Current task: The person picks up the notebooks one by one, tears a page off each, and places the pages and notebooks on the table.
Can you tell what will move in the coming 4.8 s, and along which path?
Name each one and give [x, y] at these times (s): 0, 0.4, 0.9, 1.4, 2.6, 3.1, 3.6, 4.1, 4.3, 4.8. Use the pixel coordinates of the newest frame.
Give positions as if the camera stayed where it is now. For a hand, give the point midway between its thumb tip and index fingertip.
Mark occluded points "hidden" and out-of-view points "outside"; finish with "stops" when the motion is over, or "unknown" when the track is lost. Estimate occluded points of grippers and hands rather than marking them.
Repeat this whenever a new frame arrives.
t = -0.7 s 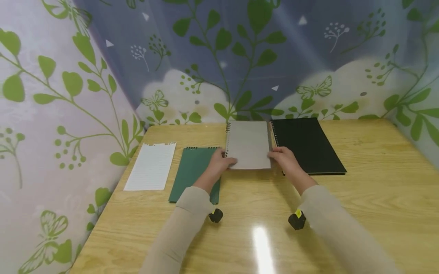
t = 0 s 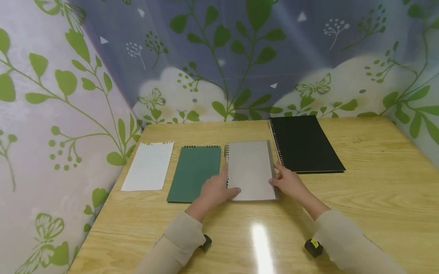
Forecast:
gray spiral notebook: [250, 170] [251, 176] [249, 173] [249, 173] [244, 173] [241, 174] [236, 173] [228, 174] stops
left hand: [233, 173] [237, 183] [236, 181] [235, 173] [231, 139] [222, 141] [212, 144] [196, 153] [193, 156] [188, 166]
right hand: [269, 170] [272, 177] [269, 174] [268, 167] [224, 179] [215, 194] [229, 194] [263, 171] [265, 166] [261, 167]

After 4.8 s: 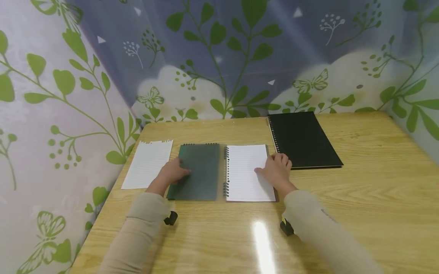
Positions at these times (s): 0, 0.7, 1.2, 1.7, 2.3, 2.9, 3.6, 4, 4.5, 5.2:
left hand: [188, 164] [192, 160] [223, 159] stops

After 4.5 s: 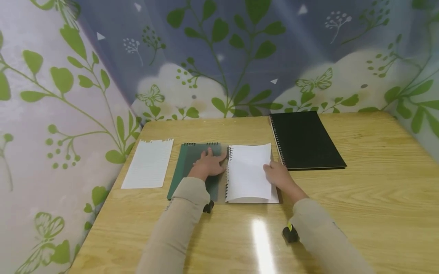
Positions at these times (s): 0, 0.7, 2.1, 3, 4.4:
white page with punched holes: [250, 172] [252, 172] [254, 174] [255, 175] [355, 148]
right hand: [265, 164] [266, 164] [274, 188] [268, 185] [378, 167]

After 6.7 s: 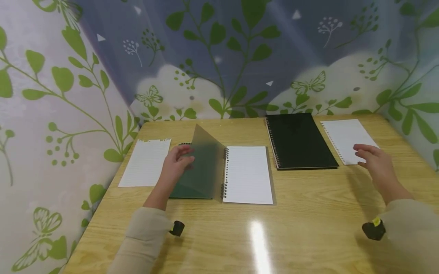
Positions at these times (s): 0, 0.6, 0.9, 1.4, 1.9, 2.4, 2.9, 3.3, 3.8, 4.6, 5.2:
gray spiral notebook: [230, 172] [232, 172] [234, 172] [237, 173] [240, 174] [244, 175] [243, 172] [245, 169] [247, 170] [244, 171] [243, 169]
left hand: [194, 151] [197, 148] [200, 148] [208, 151] [216, 156] [228, 162] [234, 169] [237, 175] [239, 180] [235, 183] [234, 180]
right hand: [347, 148] [278, 150] [257, 159] [235, 164] [228, 160] [229, 159] [241, 152] [249, 153] [259, 160] [262, 167] [257, 173]

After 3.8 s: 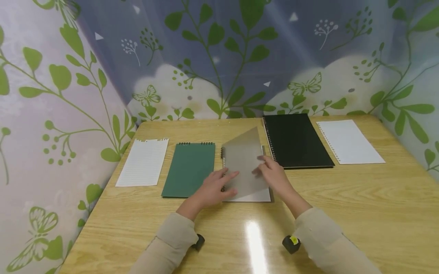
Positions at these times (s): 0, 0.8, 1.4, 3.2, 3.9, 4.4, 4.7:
large black spiral notebook: [297, 141] [297, 141] [297, 141] [298, 141] [298, 142] [305, 149] [302, 157]
left hand: [237, 179] [234, 182] [232, 179] [270, 152] [274, 152] [279, 172] [275, 176]
right hand: [257, 159] [260, 167] [255, 172] [325, 156] [326, 156] unknown

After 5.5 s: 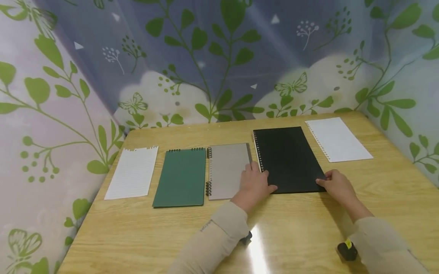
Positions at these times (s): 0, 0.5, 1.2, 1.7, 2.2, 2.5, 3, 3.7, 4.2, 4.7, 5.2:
large black spiral notebook: [288, 159] [288, 158] [288, 154] [281, 149] [279, 151] [278, 152] [276, 156] [272, 157] [269, 158] [264, 157] [262, 158]
left hand: [269, 178] [270, 177] [266, 167] [254, 148] [250, 135] [256, 132] [252, 122] [242, 119] [237, 124] [231, 129] [221, 139]
right hand: [316, 177] [316, 175] [313, 156] [293, 149] [277, 161] [271, 167] [262, 173] [257, 175] [255, 177] [252, 177] [287, 161]

